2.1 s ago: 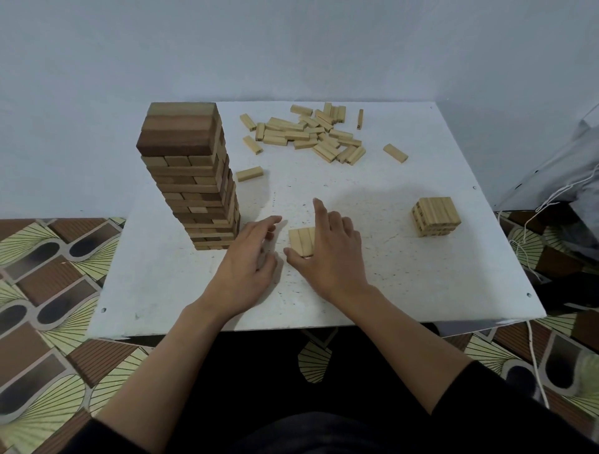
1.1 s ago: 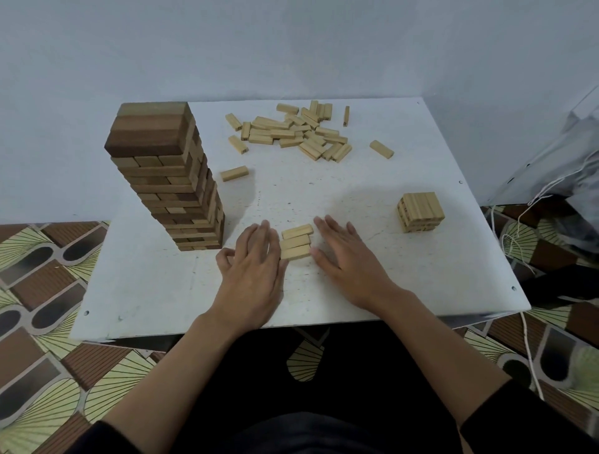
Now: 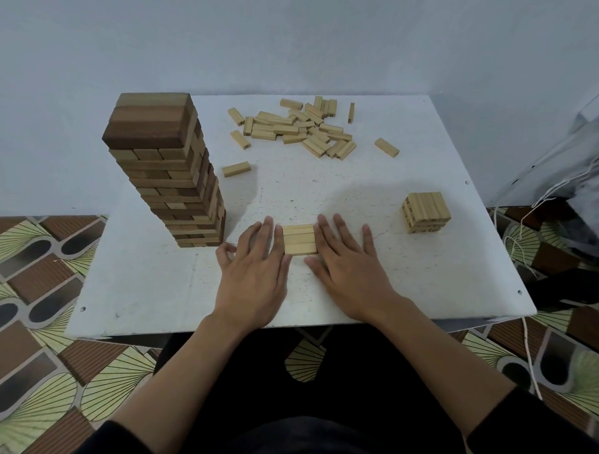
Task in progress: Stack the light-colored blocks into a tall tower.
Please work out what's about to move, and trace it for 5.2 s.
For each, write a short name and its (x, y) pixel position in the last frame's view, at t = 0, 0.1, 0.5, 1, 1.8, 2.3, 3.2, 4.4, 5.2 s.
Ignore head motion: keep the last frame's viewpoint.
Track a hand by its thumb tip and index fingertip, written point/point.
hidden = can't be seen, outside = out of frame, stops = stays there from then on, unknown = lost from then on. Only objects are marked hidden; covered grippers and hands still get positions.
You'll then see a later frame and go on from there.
row of three light wooden blocks: (299, 240) (299, 239) (299, 238) (299, 238) (299, 238) (299, 238) (302, 238) (432, 198) (431, 203)
left hand: (284, 255)/(273, 233) (284, 255)/(274, 234) (284, 254)/(274, 235) (295, 254)/(281, 211) (297, 250)/(289, 221) (296, 250)/(285, 220) (301, 249)/(291, 226) (436, 210)/(418, 185) (438, 215)/(420, 188)
right hand: (309, 254)/(318, 219) (311, 255)/(316, 219) (313, 250)/(315, 220) (311, 241)/(323, 201) (306, 252)/(304, 222) (306, 251)/(306, 219) (309, 251)/(308, 221) (442, 214)/(433, 184) (443, 220)/(434, 185)

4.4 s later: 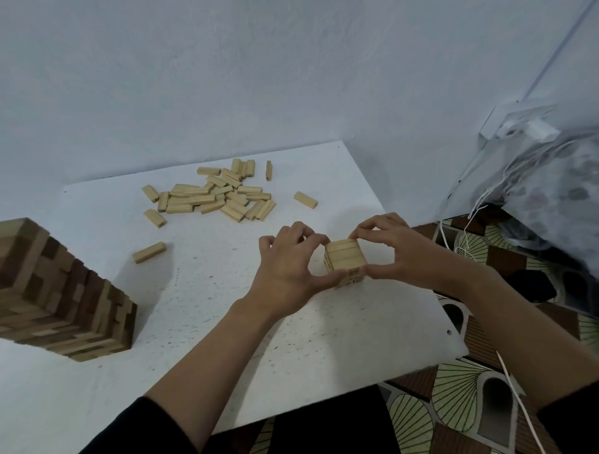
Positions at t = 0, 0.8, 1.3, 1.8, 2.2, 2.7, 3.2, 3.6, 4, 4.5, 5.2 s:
light wooden block: (149, 252) (149, 252) (149, 252) (149, 252) (149, 252) (149, 252) (149, 252) (149, 252) (149, 252) (149, 252) (190, 258)
left hand: (348, 269)/(330, 242) (350, 273)/(333, 245) (350, 272)/(333, 245) (351, 275)/(334, 247) (349, 274)/(332, 247) (346, 275)/(331, 239) (334, 269)/(319, 242) (336, 277)/(327, 248) (266, 246)/(272, 240) (226, 236)/(214, 211) (206, 273)/(215, 256)
right hand: (358, 268)/(346, 237) (362, 272)/(348, 237) (362, 273)/(348, 235) (361, 272)/(349, 230) (360, 274)/(349, 235) (359, 258)/(351, 234) (363, 255)/(349, 244) (365, 255)/(354, 242) (343, 232)/(336, 227) (247, 232)/(247, 213) (240, 232)/(235, 213)

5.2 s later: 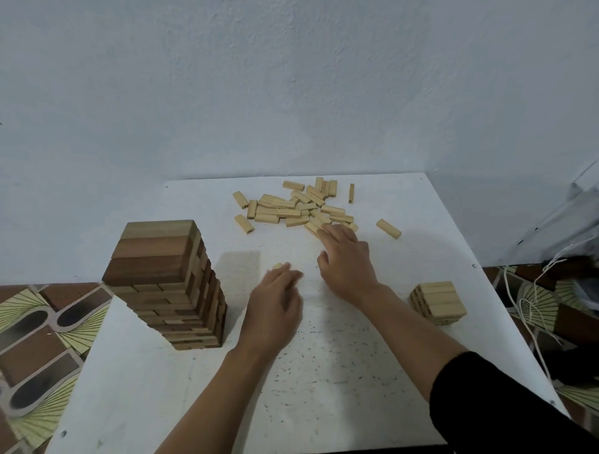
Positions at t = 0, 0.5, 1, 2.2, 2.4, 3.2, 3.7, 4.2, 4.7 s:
light wooden block: (277, 269) (277, 289) (286, 304) (285, 302) (284, 304) (286, 310) (286, 316) (292, 326) (293, 327)
light wooden block: (314, 229) (315, 260) (298, 304) (296, 301) (297, 304) (297, 307) (297, 313) (303, 323) (304, 324)
light wooden block: (318, 224) (318, 224) (318, 224) (311, 270) (310, 293) (309, 302) (308, 310) (313, 319) (314, 321)
left hand: (292, 287)/(301, 271) (285, 318)/(294, 301) (285, 334)/(300, 304) (289, 334)/(300, 310) (289, 334)/(298, 309) (288, 332)/(285, 300) (289, 331)/(286, 302) (298, 342)/(293, 307) (301, 342)/(293, 304)
right hand: (325, 252)/(320, 232) (326, 288)/(315, 265) (319, 312)/(301, 291) (324, 290)/(311, 271) (316, 308)/(308, 297) (294, 326)/(302, 282) (292, 331)/(295, 294) (300, 340)/(297, 303) (305, 346)/(300, 300)

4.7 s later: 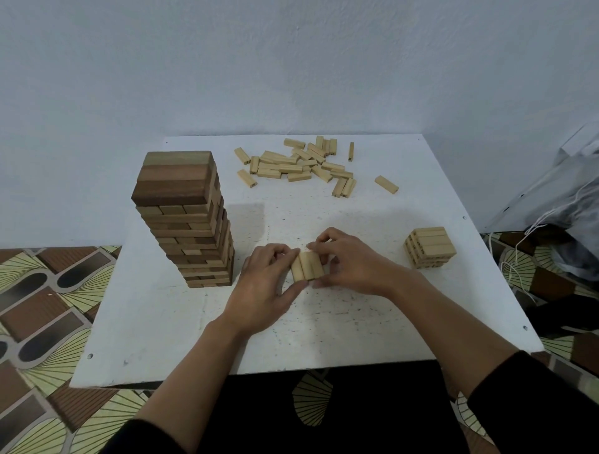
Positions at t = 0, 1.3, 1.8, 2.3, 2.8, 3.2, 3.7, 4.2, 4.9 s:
light wooden block: (298, 268) (301, 270) (397, 240) (434, 236) (430, 237) (430, 237) stops
light wooden block: (307, 266) (311, 269) (409, 240) (446, 235) (442, 237) (441, 236) (437, 238) stops
light wooden block: (316, 265) (320, 267) (425, 239) (460, 234) (455, 236) (455, 235) (450, 237) stops
left hand: (305, 280)/(297, 249) (314, 284)/(309, 254) (413, 256)/(406, 218) (449, 251)/(439, 216) (445, 255)/(436, 210) (449, 253)/(438, 211) (445, 253)/(437, 214) (445, 253)/(437, 214) (453, 254)/(439, 215)
right hand: (309, 284)/(304, 245) (314, 281)/(306, 260) (415, 262)/(408, 220) (452, 252)/(440, 217) (449, 251)/(435, 219) (447, 251)/(433, 218) (444, 253)/(429, 221) stops

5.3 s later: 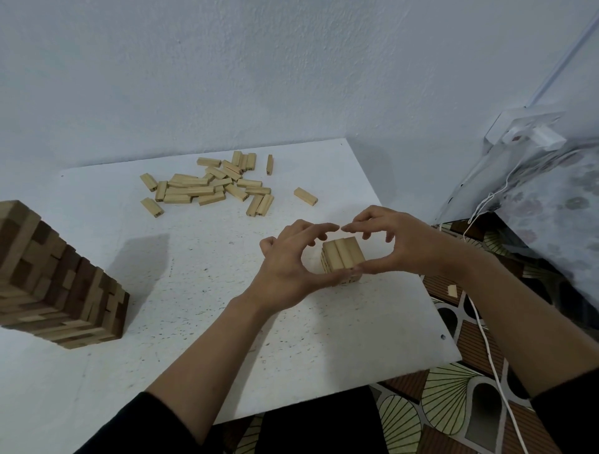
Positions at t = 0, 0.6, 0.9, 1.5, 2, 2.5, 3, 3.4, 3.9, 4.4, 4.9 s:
light wooden block: (255, 205) (255, 205) (255, 205) (214, 240) (206, 272) (204, 289) (204, 286) (205, 287) (204, 287) (206, 291) (202, 292)
light wooden block: (265, 204) (265, 204) (265, 204) (264, 198) (235, 260) (213, 290) (215, 287) (216, 286) (212, 290) (216, 290) (211, 293)
light wooden block: (237, 192) (237, 192) (237, 192) (237, 192) (237, 192) (237, 192) (232, 191) (242, 243) (221, 283) (226, 290) (221, 294)
left hand: (353, 270)/(339, 227) (256, 230)/(252, 240) (246, 229)/(247, 210) (213, 278)/(217, 248) (196, 313)/(198, 276) (198, 316)/(206, 292) (198, 310)/(207, 288) (198, 310)/(205, 287) (200, 313)/(205, 287) (199, 311)/(204, 288) (192, 310)/(194, 283)
right hand: (355, 269)/(340, 230) (322, 224)/(318, 225) (284, 216)/(278, 213) (250, 227)/(251, 200) (236, 286)/(224, 258) (225, 254)/(214, 241) (236, 217)/(235, 203) (247, 272)/(239, 258) (221, 305)/(210, 296) (203, 312)/(219, 271) (192, 316)/(217, 278)

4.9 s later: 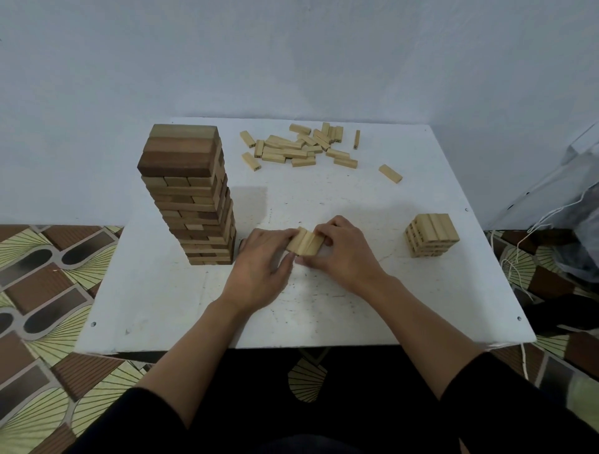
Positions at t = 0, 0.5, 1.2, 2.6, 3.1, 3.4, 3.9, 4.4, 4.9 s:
light wooden block: (297, 241) (301, 239) (310, 241) stops
light wooden block: (314, 245) (316, 247) (311, 259) stops
left hand: (292, 253)/(294, 231) (308, 253)/(299, 228) (305, 265)/(304, 228) (297, 264)/(293, 242) (297, 264)/(292, 245) (296, 265)/(289, 245) (298, 265)/(291, 230) (300, 265)/(290, 228) (305, 263)/(300, 232)
right hand: (294, 257)/(312, 231) (309, 250)/(324, 228) (329, 245)/(327, 234) (324, 264)/(325, 238) (324, 265)/(326, 238) (324, 265)/(326, 238) (324, 261)/(330, 234) (317, 269)/(323, 230) (316, 267)/(319, 234)

